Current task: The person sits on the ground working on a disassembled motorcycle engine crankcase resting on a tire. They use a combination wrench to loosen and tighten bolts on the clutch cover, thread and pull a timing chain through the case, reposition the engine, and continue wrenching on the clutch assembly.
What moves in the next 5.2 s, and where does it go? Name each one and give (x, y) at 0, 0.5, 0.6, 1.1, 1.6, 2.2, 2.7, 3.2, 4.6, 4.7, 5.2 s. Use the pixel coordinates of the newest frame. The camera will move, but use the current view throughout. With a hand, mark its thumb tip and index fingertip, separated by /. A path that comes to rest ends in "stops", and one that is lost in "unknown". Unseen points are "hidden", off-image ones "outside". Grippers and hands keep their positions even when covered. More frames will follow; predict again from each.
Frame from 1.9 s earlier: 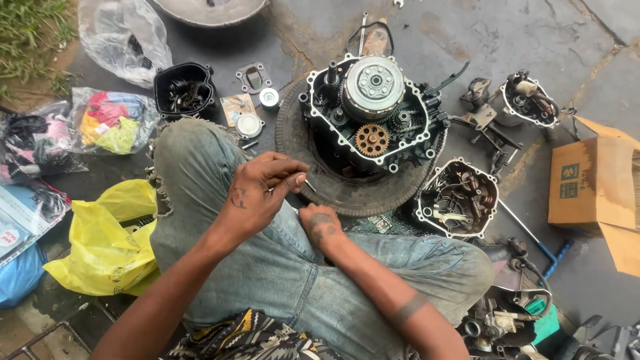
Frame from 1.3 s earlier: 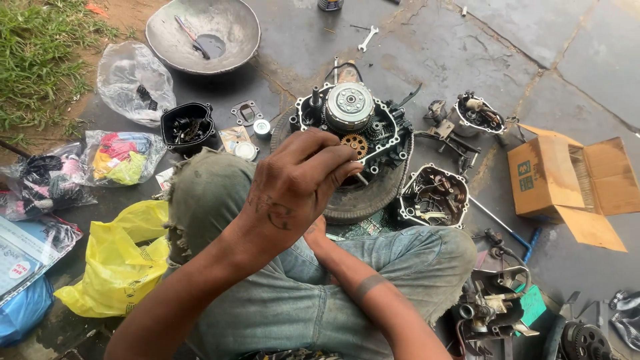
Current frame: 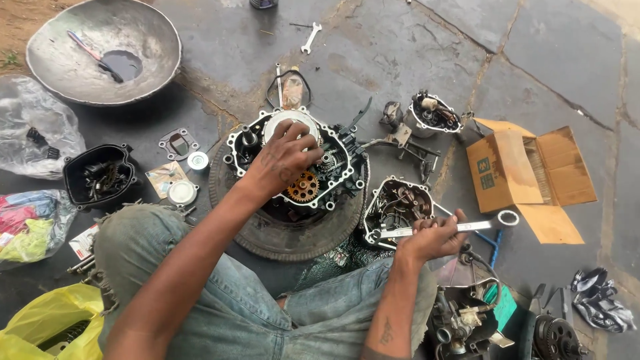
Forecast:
long silver ring wrench: (440, 229) (433, 214) (433, 213) (405, 183) (395, 132) (399, 135) (395, 188) (397, 182) (385, 199) stops
left hand: (316, 161)/(319, 155) (315, 159)/(322, 153) (317, 157)/(322, 153) (319, 157)/(326, 152) (317, 160)/(325, 153) (319, 159)/(325, 153) (317, 160)/(323, 154) (317, 155)/(324, 152) (317, 158)/(326, 161) (314, 159)/(326, 158) (287, 213)/(245, 121)
right hand: (453, 222)/(455, 211) (439, 202)/(436, 193) (438, 201)/(435, 192) (383, 163)/(386, 152) (362, 149)/(356, 140) (360, 153)/(354, 142) (353, 172)/(350, 157) (356, 168)/(352, 151) (403, 209)/(388, 193) stops

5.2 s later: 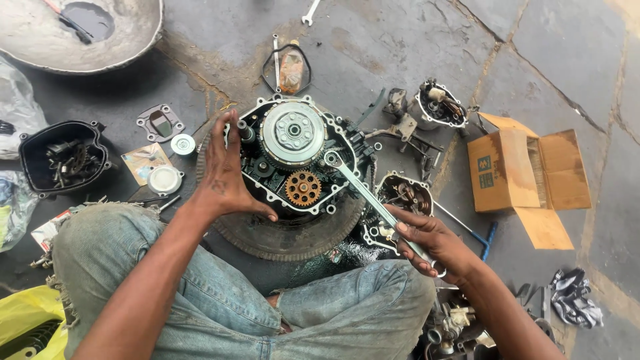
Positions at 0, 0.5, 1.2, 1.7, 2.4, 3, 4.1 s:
long silver ring wrench: (382, 211) (380, 215) (379, 213) (388, 222) (372, 238) (352, 269) (355, 265)
open engine crankcase with clutch and orange gear: (297, 158) (296, 155) (297, 151) (298, 167) (298, 164) (298, 177) (299, 172)
left hand: (275, 220)/(230, 111) (285, 208)/(236, 116) (290, 204)/(247, 121) (214, 140)/(234, 127) (232, 128)/(244, 125) (246, 122)/(259, 127) (249, 119)/(263, 120)
right hand: (401, 225)/(387, 205) (398, 229)/(384, 208) (396, 225)/(383, 210) (405, 235)/(386, 250) (394, 262)/(375, 272) (366, 293)/(344, 302) (366, 278)/(355, 316)

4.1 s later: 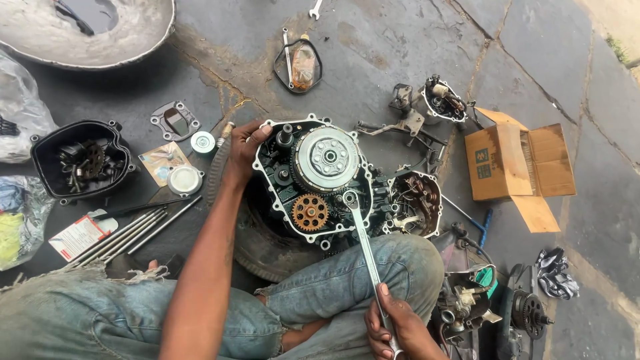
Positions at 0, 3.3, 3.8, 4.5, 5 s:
long silver ring wrench: (373, 272) hidden hidden (347, 240) (308, 247)
open engine crankcase with clutch and orange gear: (318, 182) (321, 172) (320, 169) (329, 147) (329, 194)
left hand: (267, 128)/(278, 128) (287, 129)/(295, 127) (287, 128)/(296, 128) (287, 138)/(285, 130) (249, 191)/(235, 196)

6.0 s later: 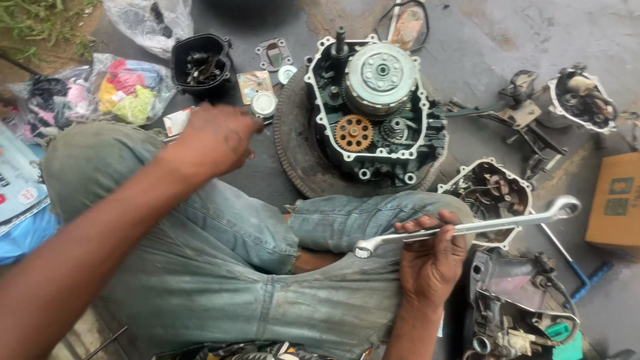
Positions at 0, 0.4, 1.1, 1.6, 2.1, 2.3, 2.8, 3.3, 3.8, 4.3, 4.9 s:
long silver ring wrench: (468, 228) (440, 230) (410, 213) (403, 203) (393, 211) (393, 212) (384, 217) (413, 227) (434, 201) (455, 179) (448, 193)
small metal pin: hidden (223, 185) (242, 161) (266, 130) hidden hidden hidden hidden hidden hidden hidden
left hand: (249, 149)/(251, 132) (195, 154)/(197, 147) (247, 145)/(255, 138) (236, 132)/(266, 129) (333, 134)/(348, 131) (361, 138)/(362, 137) (366, 136)/(370, 135) (363, 139)/(387, 128) (365, 144)/(391, 127) (371, 140)/(393, 125) (372, 142)/(390, 129)
right hand: (451, 228)/(442, 212) (437, 234)/(423, 229) (397, 220)/(384, 205) (392, 206)/(380, 194) (390, 208)/(377, 195) (386, 210)/(374, 197) (378, 214)/(368, 199) (412, 214)/(408, 197) (435, 203)/(430, 189) (444, 180)/(438, 172) (440, 189)/(433, 184)

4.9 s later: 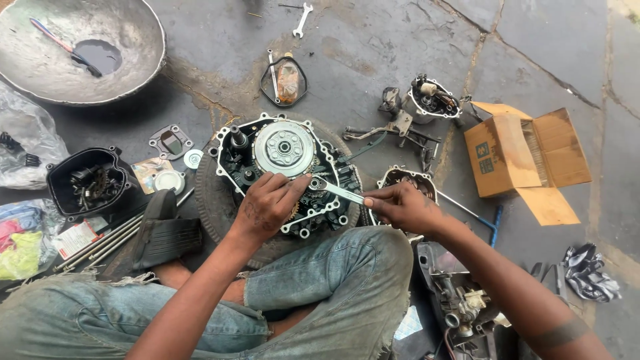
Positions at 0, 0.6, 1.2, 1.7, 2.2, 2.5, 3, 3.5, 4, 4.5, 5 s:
long silver ring wrench: (376, 205) (375, 221) (373, 220) (371, 223) (363, 221) (362, 219) (362, 222) (361, 225) (365, 222) (368, 223) (365, 235)
open engine crankcase with clutch and orange gear: (282, 174) (282, 174) (282, 174) (282, 174) (276, 167) (276, 165) (272, 164) (272, 164) (270, 159) (269, 160) (271, 165)
left hand: (296, 188)/(309, 173) (294, 184)/(306, 172) (289, 177)/(305, 160) (282, 175)/(297, 140) (213, 133)/(215, 132) (212, 129)/(226, 137) (209, 127)/(226, 133) (201, 145)/(208, 128) (290, 217)/(242, 174) (289, 225)/(251, 188) (272, 207)/(254, 192)
right hand: (369, 205)/(361, 200) (385, 222)/(366, 208) (385, 222)/(367, 211) (383, 228)/(368, 215) (376, 229)/(360, 213) (380, 227)/(364, 214) (381, 231)/(366, 220) (382, 234)/(366, 223) (385, 229)/(369, 218) (391, 231)/(374, 222) (387, 245)/(371, 236)

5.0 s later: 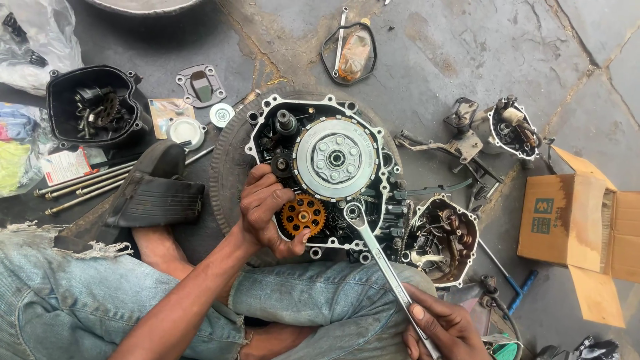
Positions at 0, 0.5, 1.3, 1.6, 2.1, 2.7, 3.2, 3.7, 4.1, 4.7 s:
long silver ring wrench: (394, 284) (400, 287) (383, 281) (351, 278) (340, 284) (354, 301) (349, 312) (362, 302) (381, 297) (394, 304)
open engine crankcase with clutch and orange gear: (323, 178) (325, 179) (318, 172) (315, 165) (312, 167) (322, 182) (321, 184) (308, 183) (307, 193) (318, 193)
left hand: (308, 233)/(292, 204) (265, 173)/(253, 106) (271, 92)/(280, 105) (281, 77)/(290, 88) (280, 88)/(301, 90) (309, 203)/(255, 129) (259, 170)/(281, 156) (252, 175)/(279, 161) (257, 192)/(271, 174) (277, 151)/(267, 104)
right hand: (417, 309)/(399, 286) (421, 307)/(402, 288) (402, 305)/(386, 289) (369, 315)/(357, 299) (352, 320)/(348, 295) (360, 324)/(352, 292) (358, 329)/(337, 311) (373, 324)/(367, 283) (382, 329)/(383, 280) (409, 324)/(395, 280)

